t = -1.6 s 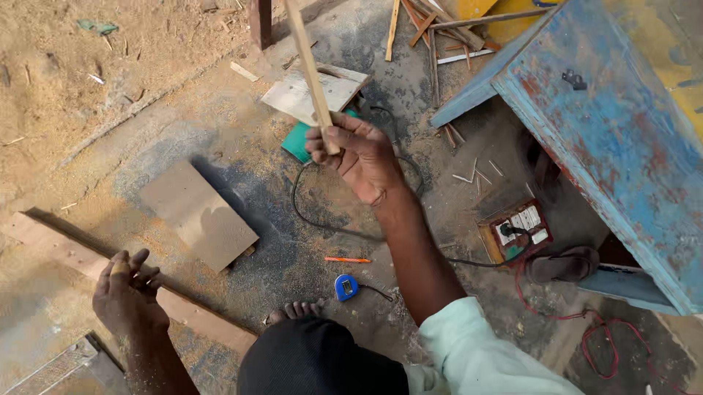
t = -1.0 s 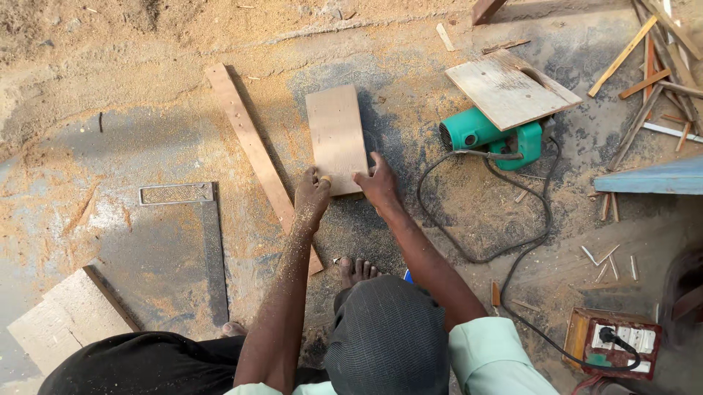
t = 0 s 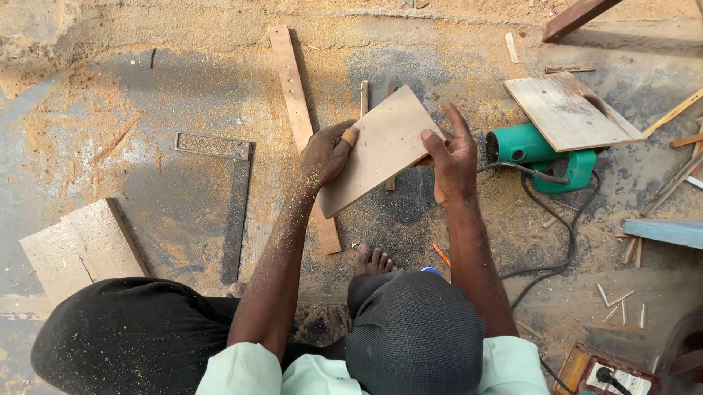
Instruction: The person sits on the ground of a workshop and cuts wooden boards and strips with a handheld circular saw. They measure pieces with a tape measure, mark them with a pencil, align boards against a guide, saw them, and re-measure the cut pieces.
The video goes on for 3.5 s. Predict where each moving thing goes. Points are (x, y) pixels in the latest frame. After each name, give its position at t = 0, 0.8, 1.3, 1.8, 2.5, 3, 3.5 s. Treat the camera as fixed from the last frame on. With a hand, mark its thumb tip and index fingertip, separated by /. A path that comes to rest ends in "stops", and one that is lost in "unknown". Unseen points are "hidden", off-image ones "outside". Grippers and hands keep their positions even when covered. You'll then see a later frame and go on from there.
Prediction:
tan rectangular board: (379, 150) (357, 144) (333, 159) (353, 124) (369, 153) (371, 141) (372, 136)
left hand: (349, 128)/(348, 123) (266, 118)/(287, 136) (218, 140)/(259, 149) (241, 124)/(263, 110) (342, 150)/(344, 123) (311, 138)/(303, 128) (314, 140)/(303, 120)
right hand: (433, 135)/(447, 108) (399, 162)/(407, 138) (388, 165)/(396, 140) (388, 166)/(384, 159) (413, 161)/(437, 117) (419, 151)/(433, 132) (420, 152)/(435, 136)

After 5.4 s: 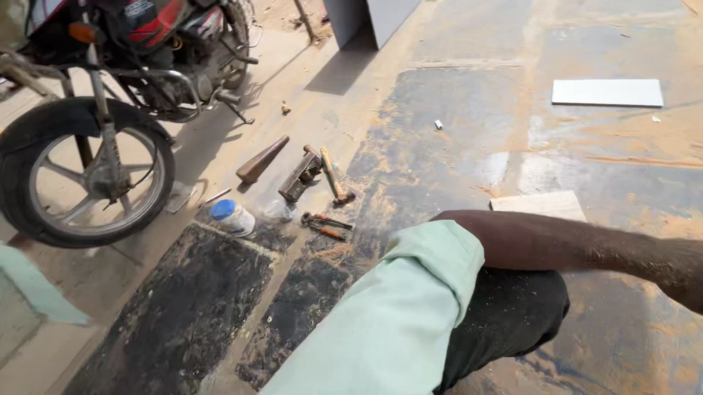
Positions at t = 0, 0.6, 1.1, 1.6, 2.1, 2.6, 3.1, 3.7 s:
metal try square: hidden (612, 204) (661, 327) outside outside outside outside outside
left hand: (679, 313)/outside (646, 297)/(702, 273) unknown

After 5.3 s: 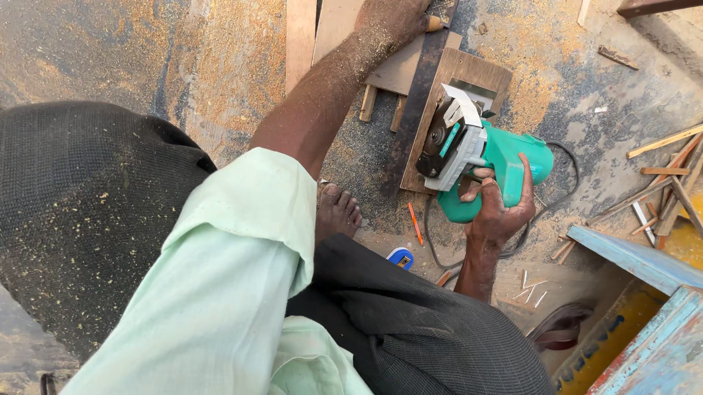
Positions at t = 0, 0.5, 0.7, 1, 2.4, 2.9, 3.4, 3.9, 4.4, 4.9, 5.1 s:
tan rectangular board: (390, 60) (390, 60) (390, 60) (390, 60) (390, 60) (390, 60) (390, 60) (379, 59) (400, 79) (386, 81) (426, 86)
metal try square: hidden (432, 53) (432, 53) (432, 52) (431, 50) (423, 52) (234, 68) (233, 53) stops
green circular saw with wooden base: (475, 148) (474, 147) (475, 147) (474, 145) (516, 46) (573, 105) (561, 122) (559, 131) (591, 136) stops
small thin wood offcut: hidden hidden hidden hidden hidden (436, 80) (436, 80) (436, 80) (447, 98) hidden hidden
right hand: (486, 181)/(520, 151) (490, 180)/(522, 150) (489, 180)/(521, 150) (489, 181)/(520, 149) (529, 67)/(562, 31) (603, 149)/(591, 140) (581, 152)/(579, 149) (571, 170)/(557, 156) (473, 116)/(456, 103) (449, 118)/(439, 115) (471, 60)/(461, 58)

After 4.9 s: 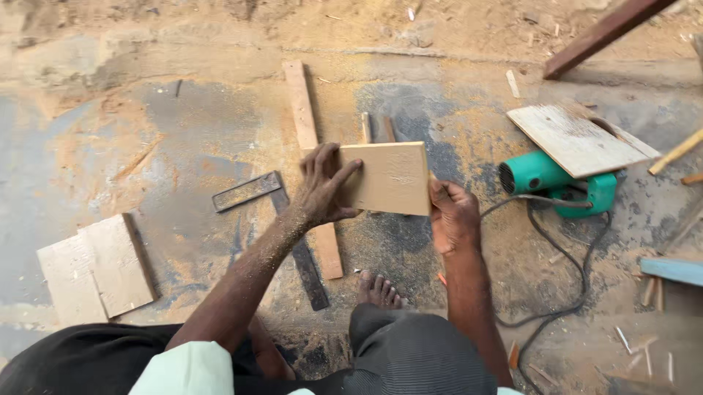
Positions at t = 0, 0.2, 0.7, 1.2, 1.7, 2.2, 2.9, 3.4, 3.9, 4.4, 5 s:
tan rectangular board: (371, 179) (402, 173) (385, 134) (388, 166) (392, 166) (398, 161) (389, 149) stops
blue tape measure: (452, 331) (452, 331) (452, 331) (452, 331) (452, 331) (446, 333) (427, 253) (390, 227) (388, 218) (432, 208) (446, 170)
left hand: (358, 220)/(358, 161) (372, 211)/(374, 154) (403, 200)/(357, 135) (366, 184)/(350, 159) (348, 203)/(339, 186) (352, 175)/(351, 170) (419, 238)/(421, 245) (398, 202)/(409, 208) (398, 208)/(396, 197) (393, 207)/(389, 210) (362, 186)/(357, 168)
right hand: (441, 189)/(434, 190) (438, 144)/(433, 146) (406, 198)/(416, 163) (413, 208)/(419, 141) (408, 198)/(401, 151) (430, 347)/(451, 322) (427, 252)/(436, 239) (396, 225)/(415, 190) (389, 221)/(397, 187) (427, 211)/(442, 193) (428, 177)/(447, 171)

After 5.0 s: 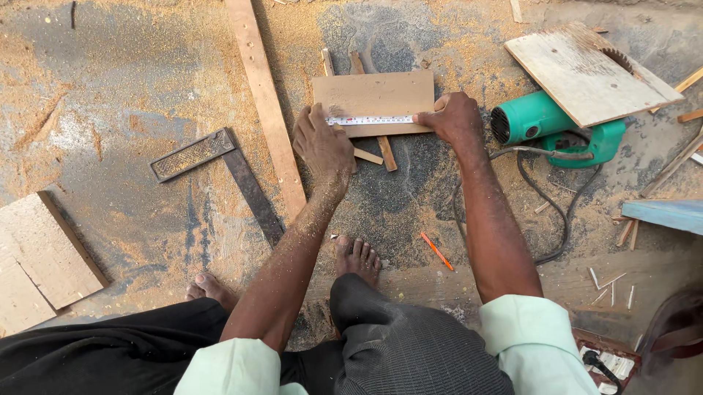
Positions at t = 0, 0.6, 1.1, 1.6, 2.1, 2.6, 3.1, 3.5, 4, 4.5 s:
blue tape measure: (436, 116) (437, 106) (339, 124) (192, 210) (143, 206) (145, 214) (155, 211) (167, 207) (166, 203) (146, 201)
tan rectangular board: (49, 249) (49, 249) (49, 249) (8, 240) (6, 228) (17, 223) (17, 224) outside (37, 232) (6, 240)
left hand: (336, 133)/(330, 112) (400, 167)/(411, 128) (358, 99)/(343, 117) (124, 231)/(82, 241) (145, 221)/(55, 253) (163, 227)/(73, 242) (164, 230)/(94, 232) (164, 227)/(81, 238) (194, 222)/(123, 242) (188, 228)/(117, 240)
right hand: (412, 121)/(433, 113) (415, 109)/(432, 101) (351, 81)/(352, 87) (242, 175)/(255, 175) (201, 181)/(214, 175) (197, 196)/(208, 192) (201, 198)/(211, 194) (210, 194)/(220, 192) (218, 184)/(225, 181) (202, 175)/(212, 172)

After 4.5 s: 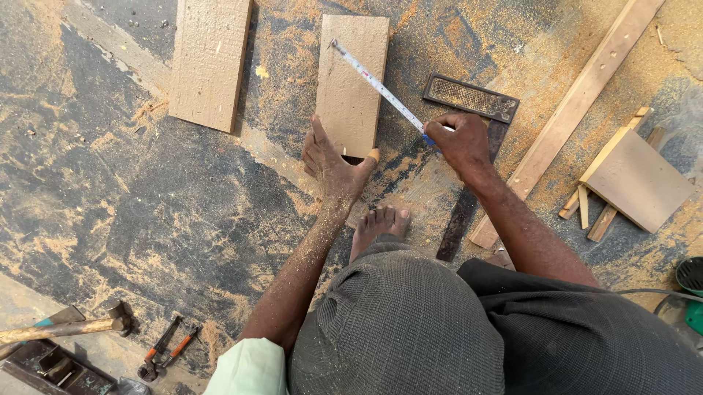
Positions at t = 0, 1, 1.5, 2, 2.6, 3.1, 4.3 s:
blue tape measure: (437, 134) (473, 135) (479, 144) (491, 102) (485, 112) (490, 114) (509, 129)
tan rectangular board: (351, 86) (346, 74) (350, 61) stops
tan rectangular board: (209, 63) (209, 63) (211, 22) (374, 48) (390, 52) (390, 57) (414, 84)
left hand: (375, 155)/(316, 118) (365, 145)/(331, 112) (226, 71)/(200, 42) (385, 125)/(333, 74) (400, 131)/(357, 84) (400, 132)/(354, 86) (351, 112)/(413, 107)
right hand: (431, 126)/(432, 128) (469, 115)/(468, 114) (472, 120)/(472, 123) (476, 95)/(481, 90) (470, 107)/(472, 102) (475, 104)/(473, 104) (494, 124)/(497, 119)

